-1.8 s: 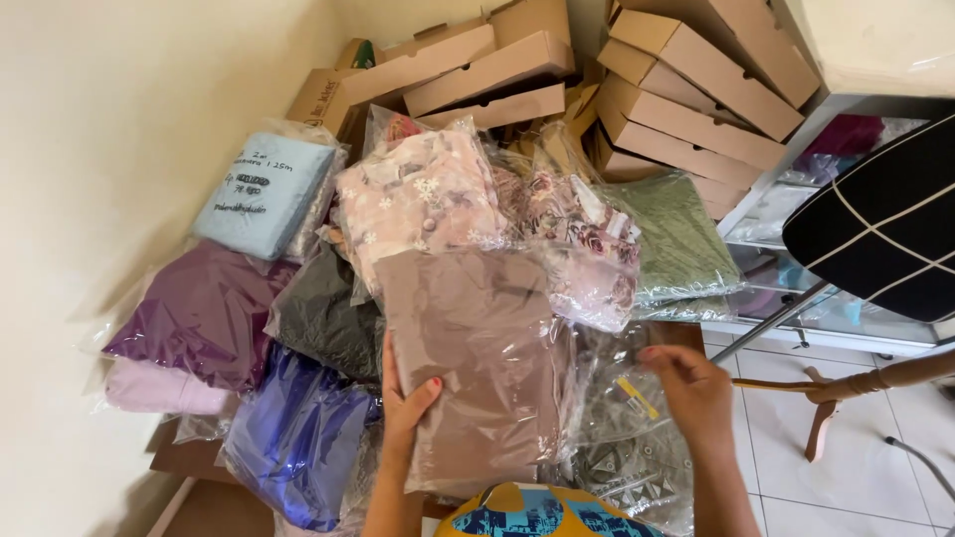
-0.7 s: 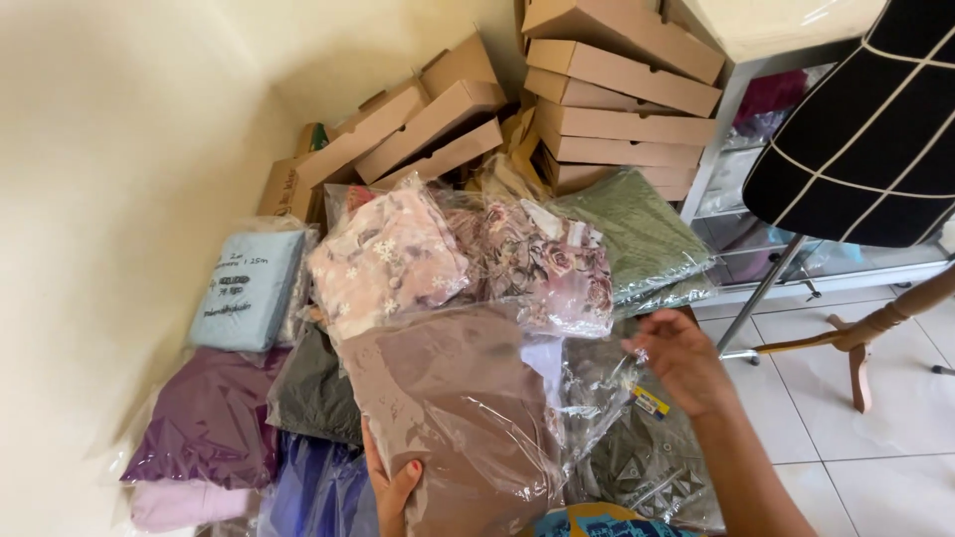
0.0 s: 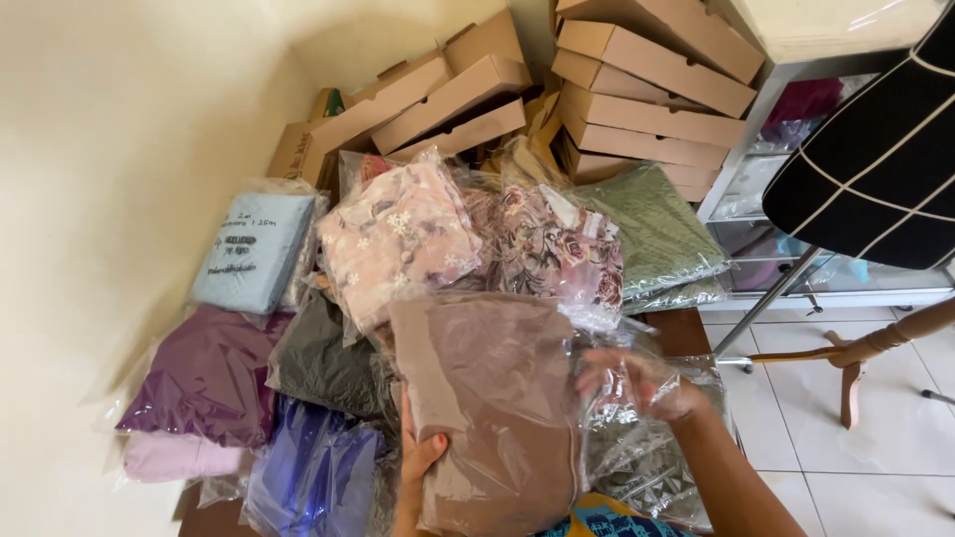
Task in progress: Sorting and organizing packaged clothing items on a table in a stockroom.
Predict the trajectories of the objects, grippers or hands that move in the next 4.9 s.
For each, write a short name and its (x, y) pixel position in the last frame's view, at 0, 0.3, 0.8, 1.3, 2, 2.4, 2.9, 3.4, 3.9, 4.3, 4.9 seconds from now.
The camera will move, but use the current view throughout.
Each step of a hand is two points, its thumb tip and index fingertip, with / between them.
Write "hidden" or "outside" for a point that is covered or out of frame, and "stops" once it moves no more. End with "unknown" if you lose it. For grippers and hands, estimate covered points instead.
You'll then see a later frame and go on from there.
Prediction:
brown folded garment: (489, 410) (504, 404) (528, 394) (675, 363) (616, 400) stops
clear plastic bag: (522, 410) (535, 402) (553, 398) (486, 365) (501, 314) (548, 302) (550, 290) (537, 293) (554, 291) (544, 287) (567, 299)
left hand: (441, 437)/(411, 380) (465, 422)/(434, 369) (454, 376)/(448, 341) (370, 369)/(372, 337) (379, 365)/(371, 332) (469, 398)/(455, 363) (483, 404)/(477, 375) (537, 425)/(532, 399) (443, 360)/(448, 351) (440, 369)/(445, 361) (534, 410)/(533, 401)
right hand: (649, 393)/(588, 357) (585, 412)/(561, 383) (614, 390)/(598, 366) (726, 362)/(728, 333) (663, 373)/(655, 338) (681, 301)/(665, 298) (681, 308)/(652, 307) (583, 385)/(575, 381) (617, 384)/(612, 369) (624, 407)/(621, 399) (597, 396)/(589, 395)

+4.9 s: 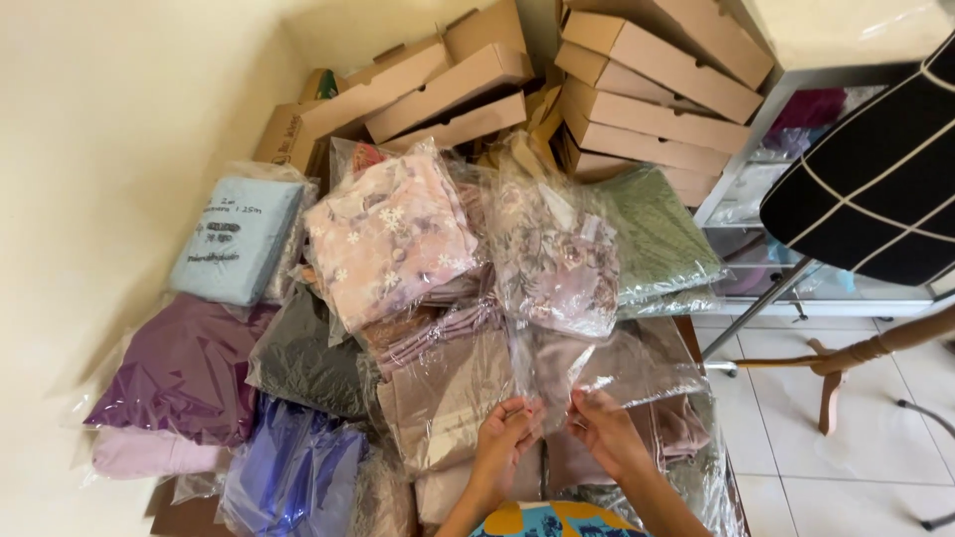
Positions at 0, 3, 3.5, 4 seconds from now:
clear plastic bag: (560, 298) (185, 337) stops
pink garment with white flowers: (391, 239) (378, 229) (396, 323) (431, 357)
clear plastic bag: (391, 242) (373, 232) (389, 323) (441, 348)
left hand: (520, 409)/(519, 400) (388, 273)/(408, 271) (380, 373)/(401, 360) (355, 402)/(390, 368)

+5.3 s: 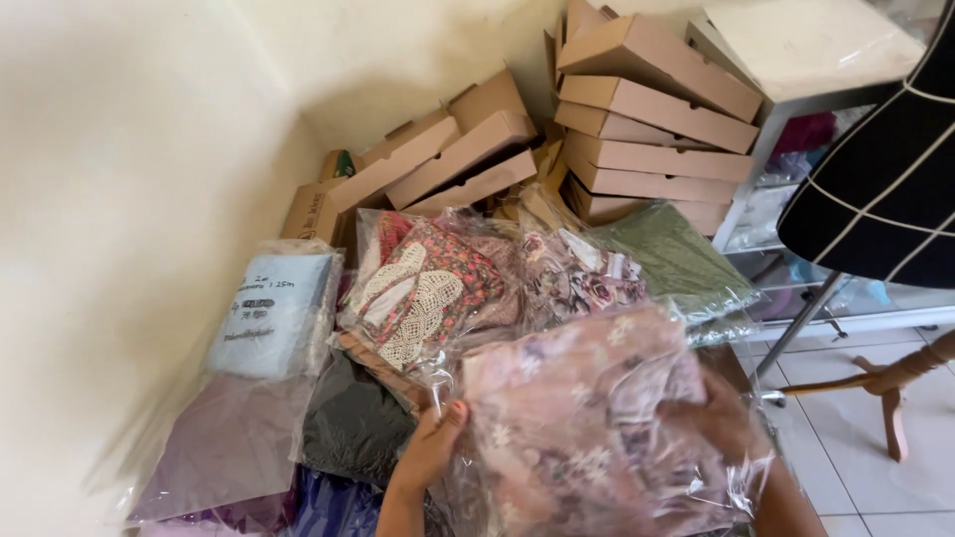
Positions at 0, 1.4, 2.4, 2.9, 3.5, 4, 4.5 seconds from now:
pink garment with white flowers: (589, 425) (680, 438) (684, 430) (665, 446) stops
clear plastic bag: (575, 430) (483, 340) (504, 328) (542, 329) (538, 344) (536, 360) (537, 357)
left hand: (461, 406)/(471, 417) (410, 392)/(430, 363) (420, 393)/(442, 362) (423, 392)/(466, 363) (494, 435)/(491, 408) (495, 415)/(491, 399) (461, 358)/(464, 351)
right hand: (663, 407)/(661, 368) (659, 429)/(659, 398) (637, 448)/(642, 427) (696, 349)/(668, 330) (658, 375)/(633, 360) (560, 472)/(553, 473) (566, 481)/(559, 478)

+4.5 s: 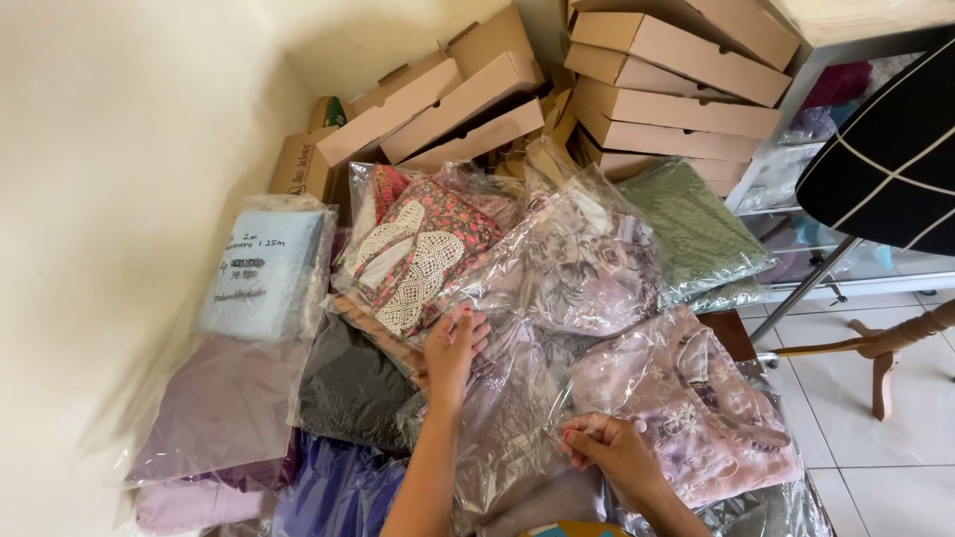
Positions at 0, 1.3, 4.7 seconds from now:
clear plastic bag: (545, 313) (552, 310) (239, 337)
left hand: (465, 314)/(467, 306) (442, 331)/(456, 316) (508, 363)/(499, 331)
right hand: (572, 435)/(564, 431) (594, 213)/(554, 194) unknown

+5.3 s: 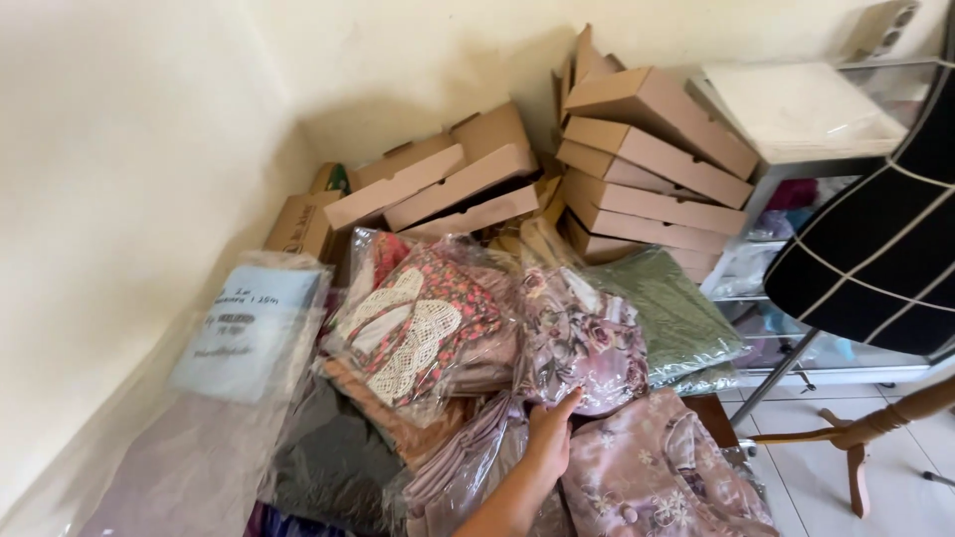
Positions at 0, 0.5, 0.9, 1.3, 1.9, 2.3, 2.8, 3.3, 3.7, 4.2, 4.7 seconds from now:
mauve rose-print garment: (579, 340) (526, 355) (506, 407) (520, 445) (659, 401) (775, 430) (646, 506) (680, 512) stops
clear plastic bag: (576, 331) (538, 348) (537, 397) (561, 449) (479, 358) (437, 310) (564, 332) (592, 347) (599, 363) (575, 367) (578, 377)
left hand: (572, 394)/(561, 400) (449, 379)/(453, 369) (392, 398)/(406, 396) (403, 416)/(416, 409) (374, 372)/(386, 359) (289, 395)/(300, 378) (383, 392)/(394, 377) (481, 429)/(480, 395) (482, 431)/(485, 411) (460, 443)/(458, 419) (543, 485)/(526, 431)

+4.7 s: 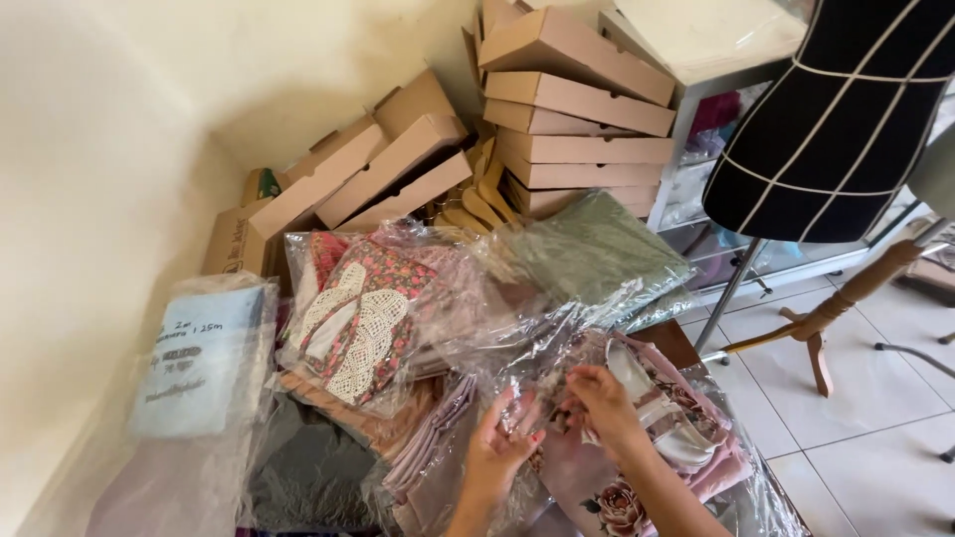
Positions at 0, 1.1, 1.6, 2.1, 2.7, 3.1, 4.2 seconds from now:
clear plastic bag: (545, 328) (544, 323) (580, 353) (586, 342) (583, 334) (583, 399) (552, 409)
left hand: (533, 438)/(510, 390) (543, 446)/(539, 420) (450, 376)/(445, 360) (448, 374)/(444, 358) (442, 385)/(428, 363) (451, 379)/(433, 360) (397, 428)/(378, 402)
right hand: (570, 382)/(565, 375) (565, 416)/(562, 391) (598, 453)/(591, 418) (609, 464)/(603, 423) (645, 455)/(652, 419) (637, 496)/(655, 507) (584, 275)/(582, 278)

